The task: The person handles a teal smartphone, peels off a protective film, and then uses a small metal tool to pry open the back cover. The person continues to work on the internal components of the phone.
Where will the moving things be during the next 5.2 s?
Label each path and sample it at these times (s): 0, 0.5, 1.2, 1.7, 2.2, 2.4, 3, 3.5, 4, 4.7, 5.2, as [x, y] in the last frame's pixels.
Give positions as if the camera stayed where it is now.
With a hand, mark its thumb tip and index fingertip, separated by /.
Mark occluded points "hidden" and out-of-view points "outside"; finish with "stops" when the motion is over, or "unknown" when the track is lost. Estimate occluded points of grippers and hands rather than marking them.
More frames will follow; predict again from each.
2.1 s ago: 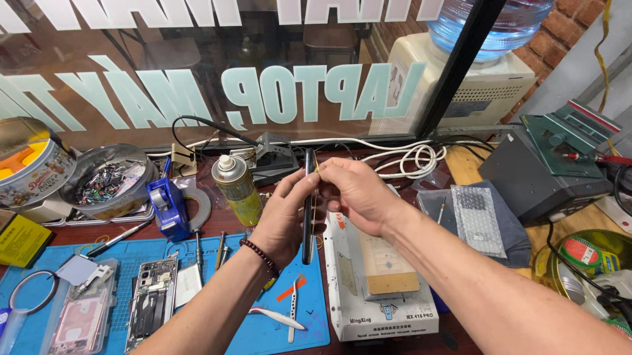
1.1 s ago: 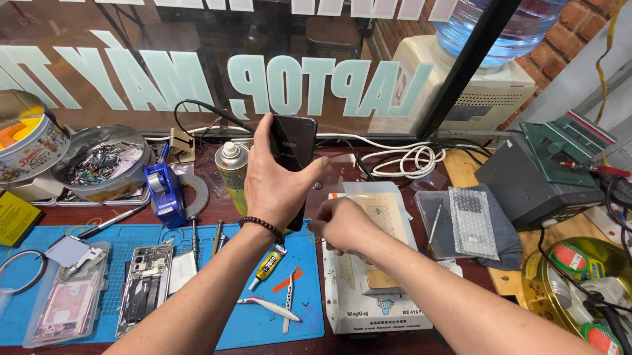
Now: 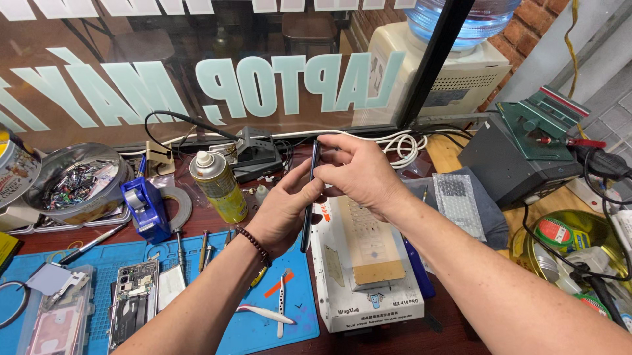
smartphone body: [309, 195] [322, 199] [333, 204] [317, 195] [381, 200] [381, 194] [385, 220] [381, 223] [353, 227] stops
dark teal phone back cover: [312, 195] [320, 200] [332, 203] [354, 196] [397, 212] [430, 199] [460, 215] [471, 209] stops
silver flex cable strip: hidden hidden hidden hidden hidden hidden hidden hidden [224, 279] [240, 254] [251, 252]
left hand: [320, 181]/[320, 159] [332, 188]/[328, 165] [329, 186]/[332, 176] [297, 161]/[319, 169] [352, 196]/[362, 180] [348, 187]/[360, 184] [352, 225]/[355, 201] [343, 213]/[330, 189] [224, 249]/[231, 241] [245, 255]/[237, 252] [236, 256]/[232, 247]
right hand: [318, 169]/[315, 140] [329, 173]/[324, 149] [331, 174]/[326, 140] [377, 171]/[371, 145] [423, 196]/[417, 177] [449, 193]/[446, 176] [491, 215]/[490, 212] [424, 194]/[415, 188] [356, 194]/[352, 195] [340, 207]/[336, 204] [340, 201]/[336, 199]

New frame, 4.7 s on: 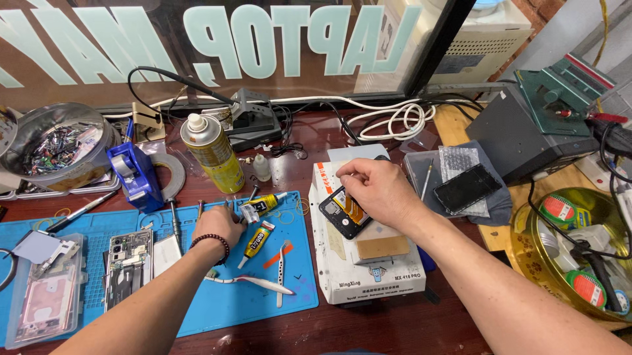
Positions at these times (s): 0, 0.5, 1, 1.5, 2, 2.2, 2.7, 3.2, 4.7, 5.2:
smartphone body: [355, 202] [355, 202] [355, 202] [373, 196] [373, 194] [373, 194] [368, 196] [371, 191] [359, 197] [359, 197]
small brass screwdriver: hidden hidden [284, 172] [418, 142] [412, 150] [405, 150] [386, 146] [396, 145] [404, 149] [387, 145]
silver flex cable strip: [237, 225] [248, 223] [238, 235] [224, 253] [224, 253] [224, 253] [224, 253] [224, 253] hidden hidden
left hand: [242, 225]/[234, 223] [233, 226]/[229, 217] [274, 190]/[272, 185] [360, 194]/[348, 170] [377, 211]/[373, 175] [377, 211]/[373, 176] [376, 213]/[371, 177] [377, 213]/[374, 176] [333, 157]/[333, 153] [335, 161]/[342, 156]
right hand: [344, 179]/[339, 176] [344, 172]/[340, 171] [290, 189]/[291, 162] [405, 152]/[424, 111] [403, 153]/[415, 136] [394, 158]/[406, 147] [390, 155]/[377, 145] [389, 147]/[380, 142] [396, 145]/[391, 135] [372, 154]/[376, 144]

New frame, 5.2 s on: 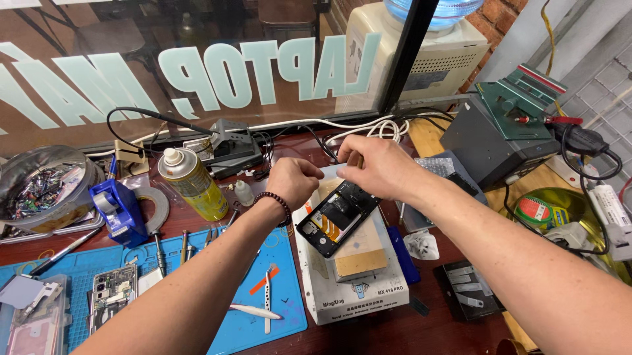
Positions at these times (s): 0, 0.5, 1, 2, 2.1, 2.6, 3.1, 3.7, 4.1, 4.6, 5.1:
small brass screwdriver: [358, 163] [361, 160] [362, 158] [365, 160] [368, 163] [361, 167] [345, 168] [350, 159] [344, 162] [351, 159] [366, 157]
left hand: [313, 182]/[320, 176] [316, 185]/[324, 165] [316, 190]/[319, 163] [326, 186]/[328, 173] [326, 186]/[328, 173] [315, 190]/[315, 182] [324, 202]/[318, 199] [320, 199]/[317, 201] [316, 198]/[315, 200] [316, 194]/[315, 191] [323, 183]/[323, 181]
right hand: [345, 173]/[348, 163] [346, 169]/[340, 156] [356, 159]/[340, 151] [360, 156]/[351, 147] [362, 160]/[352, 153] [352, 160]/[345, 153] [337, 171]/[331, 161] [341, 163]/[327, 156] [339, 167]/[323, 161] [347, 165]/[328, 160] [359, 150]/[352, 141]

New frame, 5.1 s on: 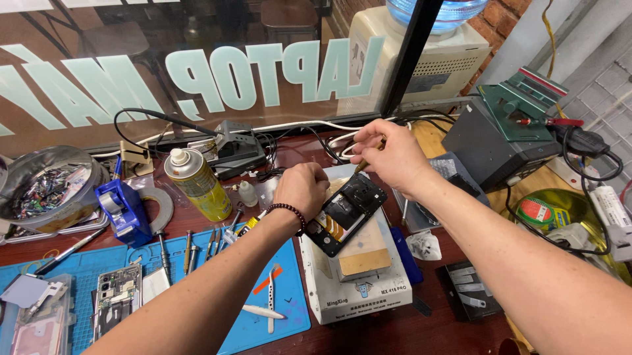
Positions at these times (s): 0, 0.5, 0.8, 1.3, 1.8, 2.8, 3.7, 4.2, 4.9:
left hand: [327, 184]/[326, 181] [326, 184]/[329, 181] [318, 183]/[328, 181] [307, 175]/[313, 171] [295, 214]/[296, 216] [299, 186]/[300, 182] [328, 185]/[331, 180] [314, 177]/[325, 174] [318, 176]/[329, 171]
right hand: [362, 150]/[355, 141] [354, 157]/[352, 151] [356, 165]/[345, 154] [342, 157]/[330, 154] [351, 157]/[337, 148] [353, 144]/[347, 139] [373, 151]/[367, 142] [354, 156]/[349, 146] [359, 146]/[350, 146]

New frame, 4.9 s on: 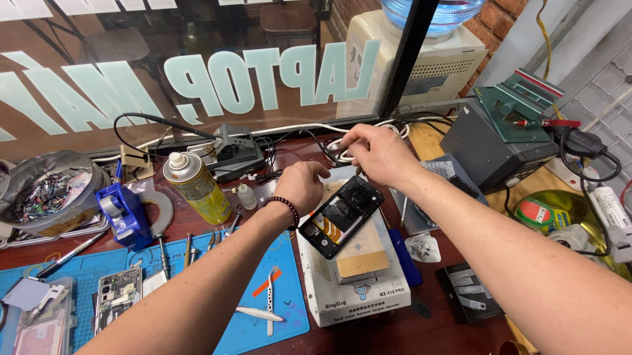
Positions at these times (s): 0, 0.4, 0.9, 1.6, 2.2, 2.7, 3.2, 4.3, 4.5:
small brass screwdriver: [362, 157] [364, 156] [368, 155] [381, 162] [369, 161] [367, 157] [370, 162] stops
left hand: [316, 178]/[327, 174] [324, 177]/[332, 172] [337, 183]/[337, 177] [328, 188]/[331, 182] [316, 179]/[327, 175] [316, 179]/[327, 175] [319, 180]/[327, 176] stops
right hand: [356, 149]/[348, 149] [353, 160]/[345, 151] [364, 151]/[355, 142] [376, 154]/[368, 148] [367, 148]/[357, 148] [360, 153]/[361, 149] [364, 161]/[355, 155] [367, 157]/[354, 156] [372, 162]/[355, 159]

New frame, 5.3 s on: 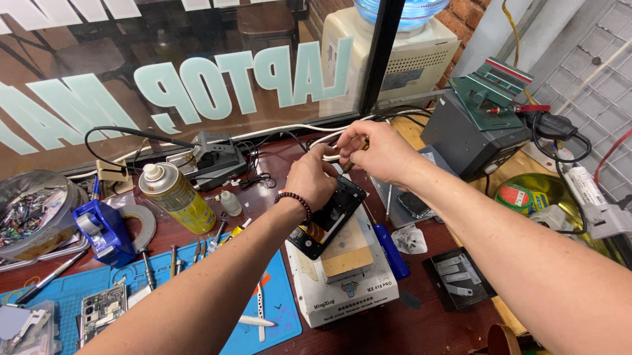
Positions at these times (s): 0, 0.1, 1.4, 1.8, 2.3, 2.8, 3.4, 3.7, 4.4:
small brass screwdriver: [355, 157] [361, 154] [358, 175] [352, 168] [372, 170] [372, 172] [353, 167] [355, 166] [349, 170]
left hand: [329, 179]/[334, 154] [334, 176]/[342, 152] [296, 178]/[300, 162] [303, 183]/[308, 167] [309, 184]/[311, 167] [313, 185]/[318, 170] [350, 231]/[327, 188] [347, 232]/[326, 190] [344, 232]/[323, 189]
right hand: [350, 156]/[340, 149] [358, 152]/[352, 146] [351, 168]/[347, 163] [345, 167]/[341, 162] [366, 162]/[363, 157] [364, 164]/[362, 160] [347, 169]/[340, 165] [354, 165]/[338, 161] [334, 167]/[328, 165]

